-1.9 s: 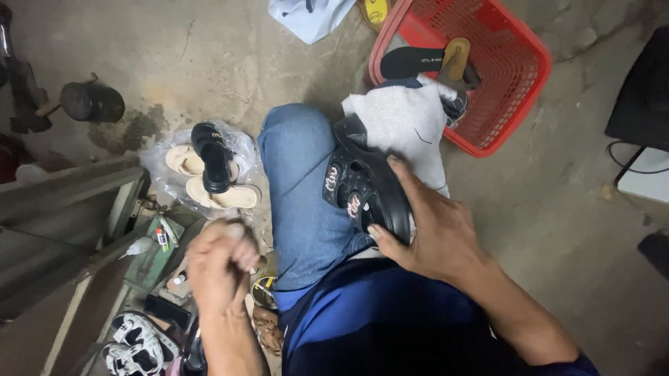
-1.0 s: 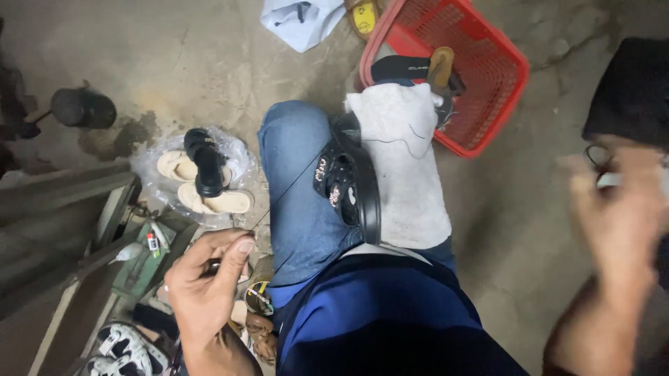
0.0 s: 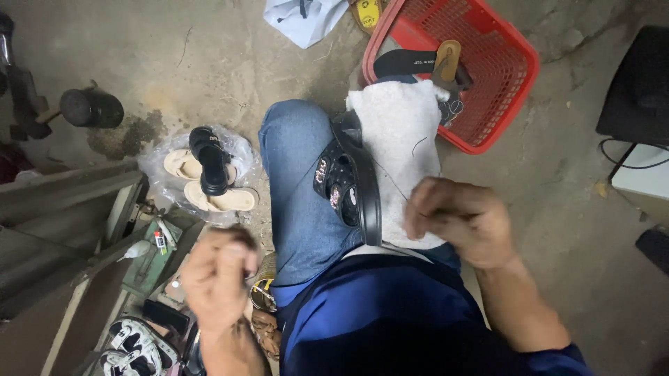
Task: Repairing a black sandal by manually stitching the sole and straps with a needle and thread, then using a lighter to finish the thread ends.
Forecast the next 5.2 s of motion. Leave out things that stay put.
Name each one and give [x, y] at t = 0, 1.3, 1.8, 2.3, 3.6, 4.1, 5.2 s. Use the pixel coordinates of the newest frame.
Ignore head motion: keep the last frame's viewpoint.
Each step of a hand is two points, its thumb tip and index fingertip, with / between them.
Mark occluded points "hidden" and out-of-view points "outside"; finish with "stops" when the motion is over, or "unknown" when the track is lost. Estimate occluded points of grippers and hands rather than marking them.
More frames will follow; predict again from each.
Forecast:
black sandal with ornamented straps: [352, 181] [430, 162] [428, 163] [445, 154] [439, 157] [435, 161] [469, 166]
black sandal with ornamented straps: [210, 160] [210, 160] [210, 160] [210, 160] [210, 160] [210, 160] [194, 145]
stitching awl with wooden handle: hidden [155, 256] [242, 187] [246, 192] [274, 203] [248, 201] hidden
black thread: [391, 182] [281, 170] [299, 148] [294, 151] [295, 157] [299, 162] [299, 162]
left hand: [238, 247]/[251, 260] [180, 223]/[193, 233] [252, 173]/[263, 187] [253, 175]/[263, 190] [288, 183]/[289, 186] [261, 179]/[261, 174] [217, 169]/[195, 171]
right hand: [423, 224]/[418, 213] [492, 174]/[476, 166] [488, 185]/[476, 158] [498, 160]/[489, 162] [508, 164]/[475, 135] [499, 176]/[474, 183] [481, 181]/[528, 175]

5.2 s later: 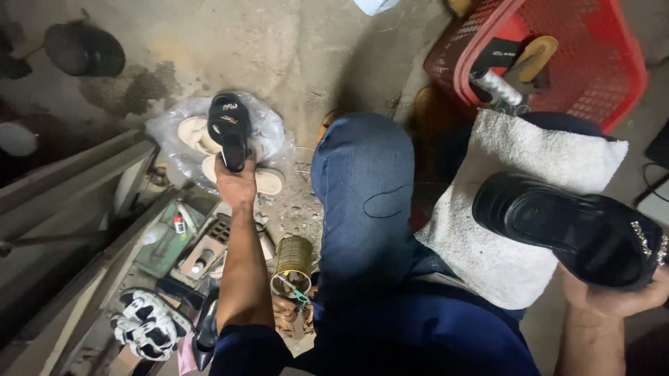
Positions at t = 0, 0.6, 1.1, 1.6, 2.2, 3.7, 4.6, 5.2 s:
black sandal with ornamented straps: [573, 230] [536, 210] [524, 207] [534, 213] [589, 247] [571, 242] [577, 246] [567, 241]
black sandal with ornamented straps: [230, 129] [276, 145] [455, 201] [483, 204] [420, 184] [416, 180] [417, 175] [445, 173]
stitching awl with wooden handle: hidden [248, 240] [399, 314] [411, 317] [393, 295] [386, 282] [382, 274] [369, 258]
left hand: [250, 155]/[223, 152] [282, 248]/[272, 177] [332, 286]/[394, 236] [325, 276]/[406, 262] [284, 244]/[378, 241] [300, 247]/[365, 227] [306, 235]/[368, 213] [415, 260]/[380, 201]
right hand: [575, 242]/[652, 266] [590, 220]/[646, 219] [585, 228]/[617, 215] [596, 238]/[607, 218] [659, 277]/[642, 252] [639, 272]/[623, 267] [650, 275]/[631, 268] [643, 272]/[617, 237]

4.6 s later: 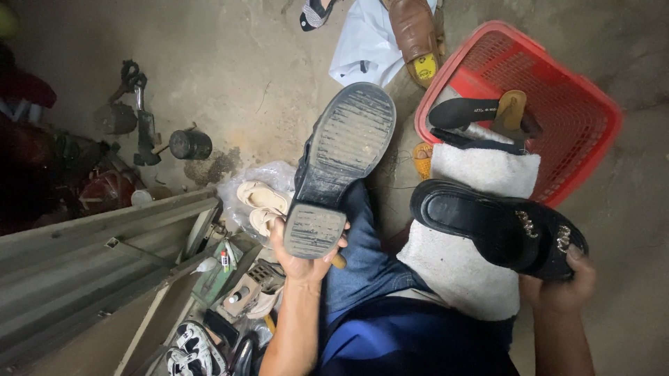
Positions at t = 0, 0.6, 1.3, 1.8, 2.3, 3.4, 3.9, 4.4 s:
black sandal with ornamented straps: [339, 169] [333, 155] [335, 148] [337, 148] [338, 145] [258, 142] [274, 193] [283, 187]
stitching awl with wooden handle: [338, 260] [311, 231] [314, 234] [312, 234] hidden hidden hidden hidden
left hand: [275, 220]/[326, 210] [341, 230]/[323, 194] [347, 227]/[320, 192] [349, 225]/[322, 190] [343, 212]/[310, 184] [267, 191]/[240, 176] [273, 209]/[261, 207] [345, 179]/[355, 156]
right hand: [571, 248]/[545, 241] [570, 249]/[537, 218] [569, 248]/[540, 238] [570, 248]/[540, 233] [571, 247]/[537, 225] [573, 249]/[533, 204] [561, 247]/[523, 207] [570, 257]/[553, 228]

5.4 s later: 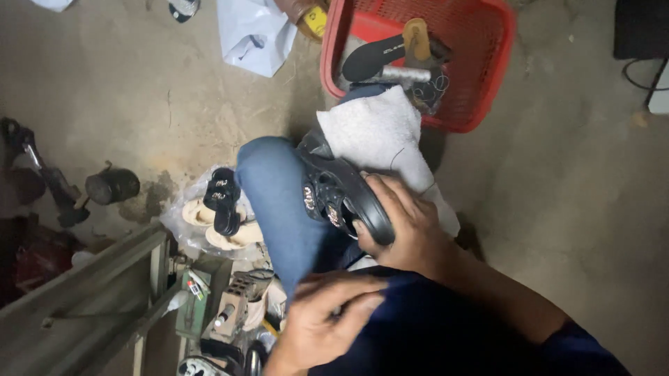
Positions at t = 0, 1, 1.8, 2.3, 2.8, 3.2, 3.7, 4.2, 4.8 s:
black sandal with ornamented straps: [345, 188] [395, 176] [395, 174] [391, 179] [390, 186] [348, 211] [339, 186] [338, 182] [338, 192]
stitching awl with wooden handle: [337, 311] [227, 228] [352, 187] [358, 182] [343, 184] [306, 210] [306, 194] [308, 182] [311, 170]
left hand: [381, 297]/[384, 287] [244, 227]/[220, 220] [341, 220]/[343, 197] [347, 214]/[351, 190] [331, 217]/[337, 192] [301, 227]/[305, 205] [294, 211]/[301, 189] [296, 202]/[304, 180] [303, 191]/[309, 177]
right hand: [358, 223]/[365, 177] [456, 181]/[438, 163] [454, 171]/[431, 165] [451, 180]/[440, 174] [435, 209]/[444, 161] [371, 261]/[365, 196] [357, 252]/[358, 186] [355, 240]/[355, 183] [355, 258]/[352, 194]

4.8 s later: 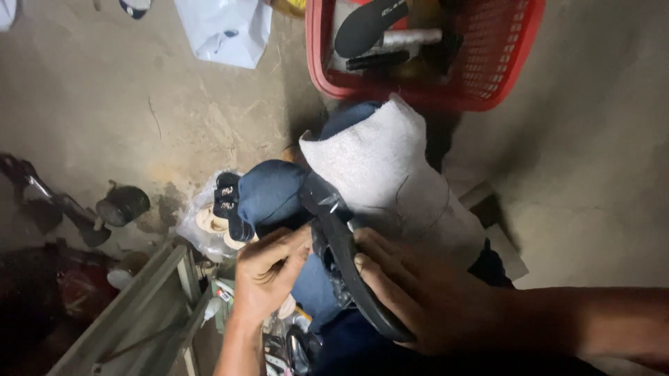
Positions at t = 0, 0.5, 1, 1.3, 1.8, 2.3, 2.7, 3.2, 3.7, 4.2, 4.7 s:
black sandal with ornamented straps: [347, 259] [348, 272] [350, 274] [353, 273] [349, 277] [349, 275] [352, 274] [350, 279] [361, 295] [358, 266] [358, 266]
stitching awl with wooden handle: [313, 220] [318, 255] [333, 245] [337, 247] [335, 252] [335, 247] [336, 250] [309, 270] [278, 286] [271, 285] [265, 296]
black thread: [397, 204] [397, 204] [393, 212] [390, 217] [390, 217] [393, 212] [395, 204] [271, 226] [274, 224] [293, 254] [287, 253]
left hand: [308, 246]/[312, 229] [312, 273]/[315, 260] [308, 270]/[318, 257] [311, 263]/[317, 254] [304, 272]/[319, 265] [307, 266]/[320, 259] [316, 267]/[321, 265] [319, 262]/[299, 283] [299, 281]/[280, 298] [286, 272]/[271, 295] [290, 281]/[284, 278]
right hand: [376, 336]/[363, 265] outside/[374, 304] [364, 239]/[360, 227] [388, 283]/[381, 278] [346, 259]/[338, 249] [368, 254]/[349, 232] [374, 246]/[352, 240] [355, 252]/[335, 253] [355, 234]/[321, 252] [422, 258]/[398, 258] [473, 294]/[457, 238]

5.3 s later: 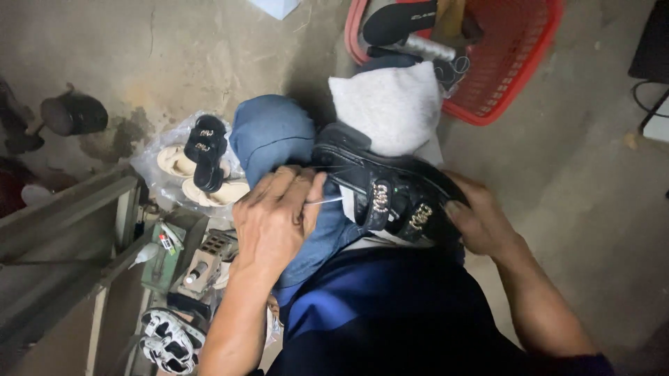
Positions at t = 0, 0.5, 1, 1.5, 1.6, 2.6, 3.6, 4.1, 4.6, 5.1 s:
black sandal with ornamented straps: [389, 188] [392, 186] [408, 190] [372, 181] [370, 180] [351, 200] [421, 176] [424, 171] [418, 172] [419, 178]
stitching awl with wooden handle: [317, 203] [338, 197] [360, 190] [205, 359] outside hidden [218, 206] [386, 185] [392, 175] [381, 179]
black thread: [326, 167] [354, 157] [365, 160] [284, 255] [273, 274] [391, 147] [262, 148] stops
left hand: [325, 176]/[317, 183] [333, 173]/[347, 149] [353, 167]/[359, 167] [248, 361]/[247, 342] [244, 369]/[242, 350] [159, 341]/[175, 345] [224, 216]/[223, 197] [364, 227]/[375, 194] [372, 209]/[385, 184] [359, 211]/[376, 183]
right hand: [442, 204]/[421, 174] [451, 186]/[428, 186] [459, 178]/[438, 192] [402, 204]/[415, 203] [397, 203]/[413, 204] [539, 120]/[537, 134] [478, 192]/[465, 203] [479, 181]/[460, 167] [453, 188]/[455, 181] [456, 202]/[453, 191]

